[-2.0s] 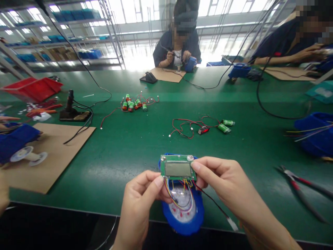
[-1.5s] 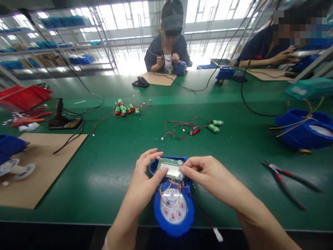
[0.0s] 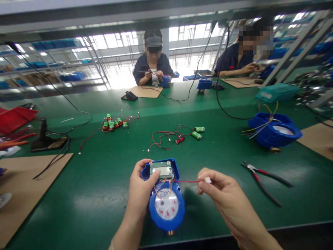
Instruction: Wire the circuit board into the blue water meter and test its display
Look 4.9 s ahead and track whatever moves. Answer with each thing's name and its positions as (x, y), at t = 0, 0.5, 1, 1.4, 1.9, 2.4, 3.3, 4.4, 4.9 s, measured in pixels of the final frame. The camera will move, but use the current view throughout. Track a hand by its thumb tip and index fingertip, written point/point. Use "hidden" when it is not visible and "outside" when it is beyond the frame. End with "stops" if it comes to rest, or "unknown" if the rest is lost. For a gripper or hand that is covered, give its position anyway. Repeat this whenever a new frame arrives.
blue water meter: (165, 196) (165, 197) (165, 197) (165, 197) (165, 197) (165, 197) (165, 197) (157, 198) (155, 196)
left hand: (161, 168)/(150, 162) (143, 145)/(144, 147) (158, 151)/(160, 151) (165, 147)/(164, 152) (165, 147)/(164, 152) (163, 144)/(163, 149) (166, 146)/(165, 152) (147, 167)/(153, 174) (149, 165)/(151, 173)
right hand: (195, 178)/(197, 178) (170, 151)/(168, 149) (165, 148)/(167, 152) (165, 148)/(168, 157) (161, 152)/(166, 153) (162, 149)/(164, 158) (162, 151)/(164, 158) (171, 160)/(173, 174) (170, 161)/(175, 174)

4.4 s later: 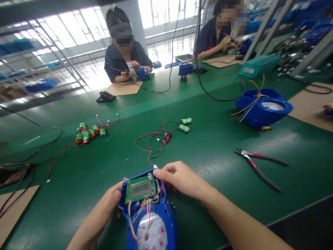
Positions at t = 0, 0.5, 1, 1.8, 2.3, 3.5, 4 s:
left hand: (123, 189)/(137, 190) (127, 183)/(134, 189) (127, 183)/(132, 191) (126, 182)/(133, 184) (127, 182)/(134, 185) (127, 182)/(134, 185) (127, 182)/(135, 191)

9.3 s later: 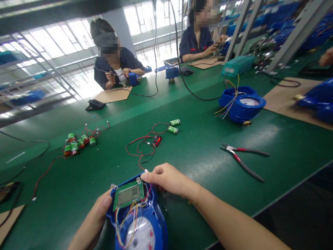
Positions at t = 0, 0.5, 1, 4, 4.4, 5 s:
right hand: (139, 176)/(157, 185) (139, 176)/(156, 186) (139, 176)/(156, 185) (154, 164)/(153, 165) stops

